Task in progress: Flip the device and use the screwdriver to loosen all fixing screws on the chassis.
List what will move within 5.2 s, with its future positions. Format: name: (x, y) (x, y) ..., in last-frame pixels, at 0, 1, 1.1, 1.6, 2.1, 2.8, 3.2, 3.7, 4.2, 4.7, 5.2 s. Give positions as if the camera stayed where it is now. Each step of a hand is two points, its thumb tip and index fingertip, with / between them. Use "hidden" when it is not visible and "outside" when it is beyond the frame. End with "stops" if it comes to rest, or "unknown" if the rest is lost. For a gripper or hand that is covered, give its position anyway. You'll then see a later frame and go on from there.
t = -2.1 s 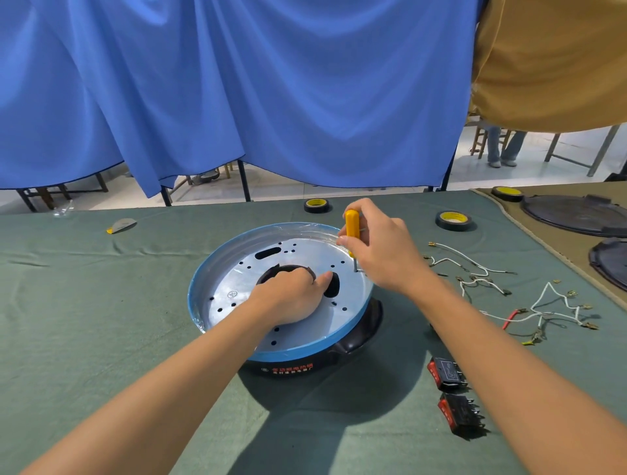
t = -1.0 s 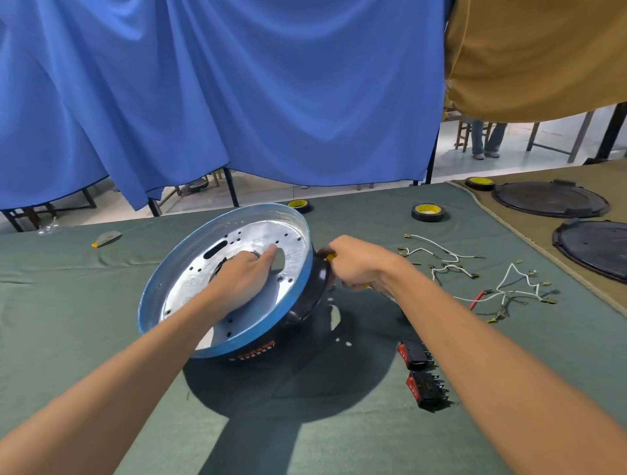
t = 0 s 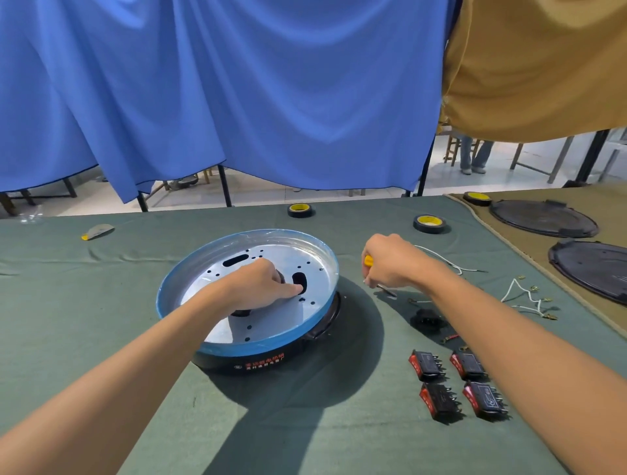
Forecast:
yellow-handled screwdriver: (369, 261) (374, 329) (380, 329) (401, 307) (386, 277) (354, 231) (335, 246) (337, 261) (340, 252) stops
blue-rimmed round metal plate: (248, 291) (257, 286) (257, 288) (271, 299) (263, 302) stops
black ring-shaped device housing: (263, 353) (261, 347) (263, 350) (270, 368) (264, 373) (264, 382) (264, 383) (268, 380) stops
left hand: (299, 282)/(280, 301) (267, 279)/(271, 287) (268, 278)/(267, 289) (287, 287)/(278, 299) (318, 299)/(315, 272) (328, 314)/(329, 280) (327, 314)/(337, 283) (327, 313)/(338, 286) stops
right hand: (374, 281)/(372, 277) (340, 313)/(336, 305) (346, 309)/(339, 297) (366, 292)/(354, 287) (364, 254)/(355, 255) (348, 189)/(333, 182) (328, 206)/(313, 202) (318, 194)/(323, 226) (322, 234)/(334, 224) (317, 214)/(343, 226) (320, 219)/(344, 231)

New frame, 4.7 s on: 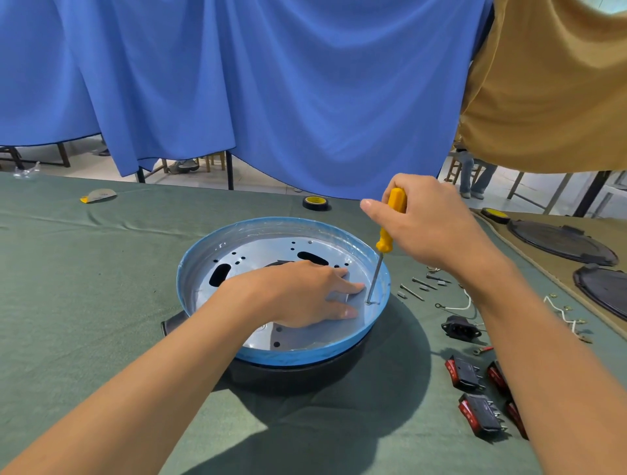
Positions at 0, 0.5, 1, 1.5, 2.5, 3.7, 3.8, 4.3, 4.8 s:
right hand: (362, 196)/(388, 212) (364, 202)/(388, 218) (368, 214)/(385, 217) (372, 211)/(386, 211) (356, 200)/(389, 218) (366, 199)/(396, 213) (373, 200)/(394, 209) (364, 201)/(397, 224) (376, 213)/(384, 219)

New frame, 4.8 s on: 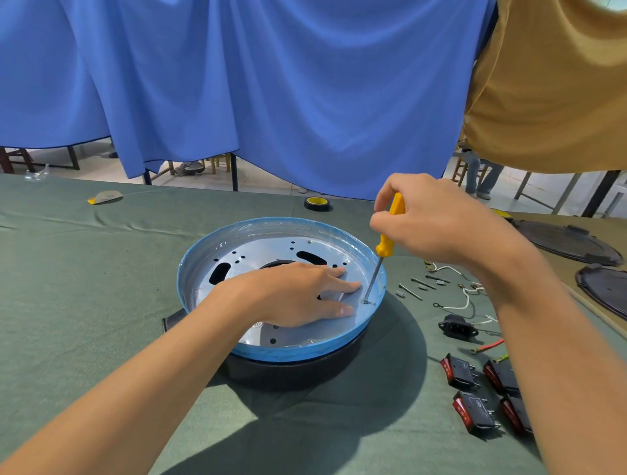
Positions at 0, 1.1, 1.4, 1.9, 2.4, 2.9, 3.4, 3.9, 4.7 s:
left hand: (354, 306)/(363, 280) (353, 306)/(364, 280) (354, 305)/(363, 280) (353, 306)/(364, 280) (354, 306)/(365, 279) (356, 304)/(365, 279) (364, 299)/(369, 295) (371, 290)/(354, 289) (356, 298)/(369, 299)
right hand: (372, 212)/(380, 219) (365, 203)/(388, 219) (360, 203)/(388, 219) (367, 211)/(384, 219) (366, 212)/(384, 221) (363, 212)/(379, 216) (366, 209)/(383, 216) (372, 220)/(375, 209) (365, 218)/(382, 213)

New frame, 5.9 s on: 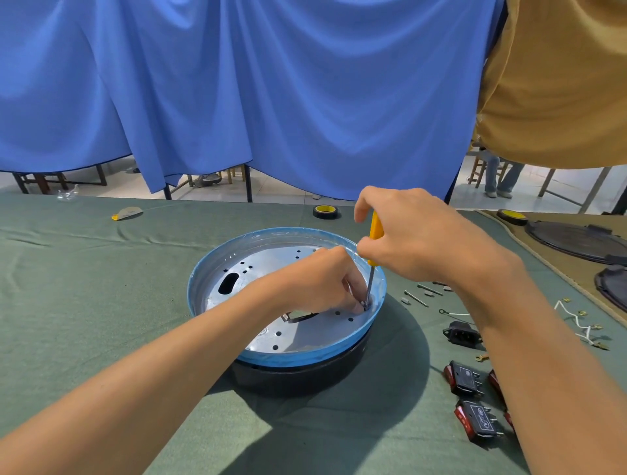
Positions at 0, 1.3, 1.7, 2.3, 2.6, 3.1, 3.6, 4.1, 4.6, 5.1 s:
yellow-handled screwdriver: (374, 253) (387, 228) (475, 210) (428, 227) (406, 269) (454, 280) (433, 291) (429, 283) (428, 286) (415, 302)
blue-rimmed round metal plate: (286, 296) (286, 296) (286, 296) (286, 296) (285, 296) (313, 238) (370, 213) (381, 235) (375, 242) (375, 242)
black ring-shaped device housing: (289, 375) (289, 375) (289, 375) (289, 375) (289, 375) (289, 375) (289, 375) (289, 375) (282, 318) (283, 303)
long metal screw: (365, 307) (367, 305) (394, 258) (412, 262) (413, 276) (415, 297) stops
left hand: (360, 307)/(368, 308) (378, 281)/(364, 282) (390, 237)/(385, 244) (394, 232)/(373, 242) (400, 316)/(342, 318) (362, 252)/(348, 250) (382, 247)/(375, 238) (361, 273)/(336, 262) (382, 319)/(348, 313) (366, 264)/(339, 284)
right hand: (356, 234)/(359, 219) (375, 211)/(372, 176) (447, 185)/(426, 163) (402, 267)/(399, 240) (399, 308)/(400, 284) (396, 234)/(405, 258) (407, 240)/(401, 248) (408, 248)/(404, 252) (400, 260)/(396, 271) (371, 311)/(380, 315)

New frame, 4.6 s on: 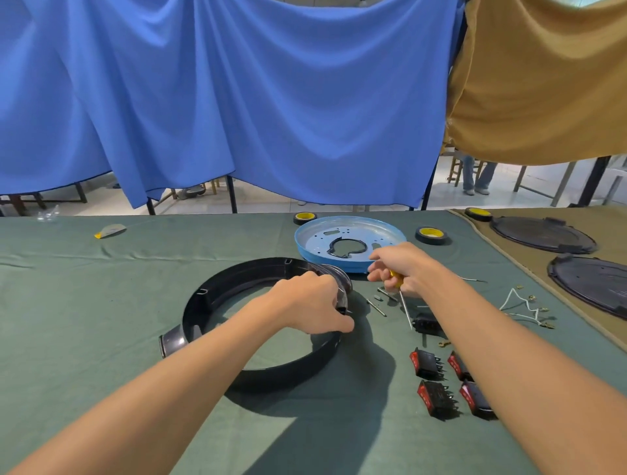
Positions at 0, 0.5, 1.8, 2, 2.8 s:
yellow-handled screwdriver: (399, 283) (383, 298) (383, 268) (373, 303) (374, 394)
black ring-shaped device housing: (263, 321) (262, 307) (258, 319) (257, 321) (257, 326)
left hand: (354, 315)/(322, 312) (336, 266)/(312, 286) (346, 313)/(326, 320) (338, 323)/(313, 328) (318, 349)/(301, 355)
right hand: (372, 261)/(370, 271) (345, 309)/(353, 313) (367, 275)/(369, 267) (377, 308)/(364, 296) (383, 393)/(337, 364)

